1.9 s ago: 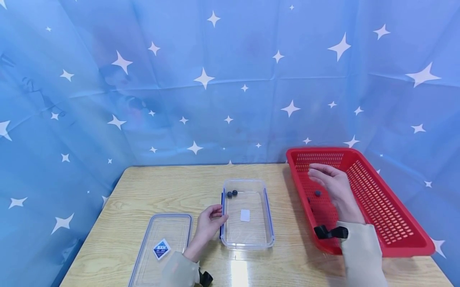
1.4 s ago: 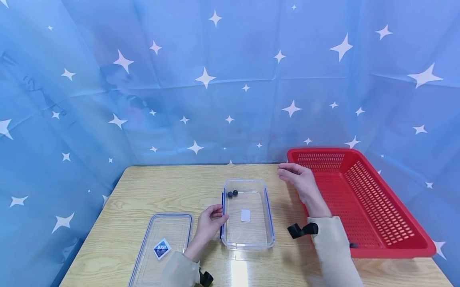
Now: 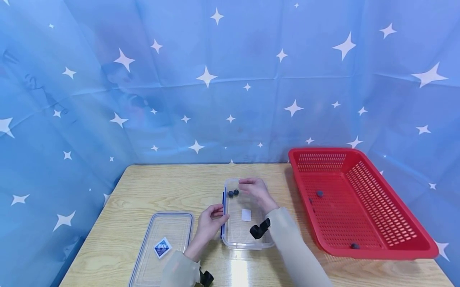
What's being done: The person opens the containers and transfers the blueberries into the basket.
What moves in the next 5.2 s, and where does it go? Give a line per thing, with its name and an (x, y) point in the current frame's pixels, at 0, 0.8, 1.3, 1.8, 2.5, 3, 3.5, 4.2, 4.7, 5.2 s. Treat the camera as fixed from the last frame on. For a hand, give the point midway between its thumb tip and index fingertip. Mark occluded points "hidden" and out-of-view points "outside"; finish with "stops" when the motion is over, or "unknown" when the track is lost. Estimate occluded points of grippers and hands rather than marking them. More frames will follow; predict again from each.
dark blueberry: (236, 192) (236, 193) (236, 193) (235, 193) (243, 185) (257, 173) (283, 164) (321, 165) (333, 168) (328, 190)
right hand: (245, 184) (242, 193) (241, 197) (241, 197) (249, 184) (265, 172) (291, 161) (325, 165) (339, 168) (342, 169)

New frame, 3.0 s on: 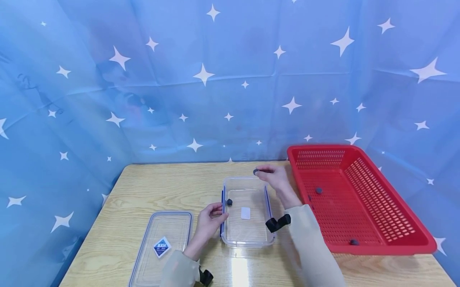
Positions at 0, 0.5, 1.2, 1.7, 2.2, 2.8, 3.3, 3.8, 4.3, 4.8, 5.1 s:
dark blueberry: (255, 171) (281, 162) (319, 163) (331, 166) (327, 189) stops
right hand: (263, 170) (289, 159) (324, 163) (337, 165) (341, 166) (329, 158) (307, 153) (279, 158) (257, 166) (240, 180) (236, 187)

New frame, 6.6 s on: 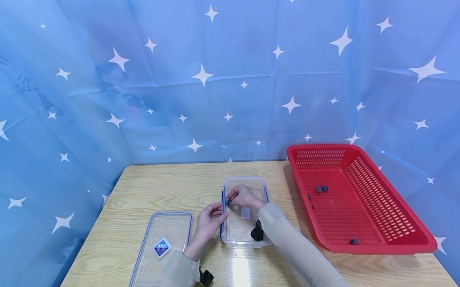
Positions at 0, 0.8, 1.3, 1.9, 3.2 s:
dark blueberry: (229, 202) (231, 197) (236, 184) (259, 171) (328, 174)
right hand: (235, 203) (237, 199) (242, 184) (266, 171) (334, 175)

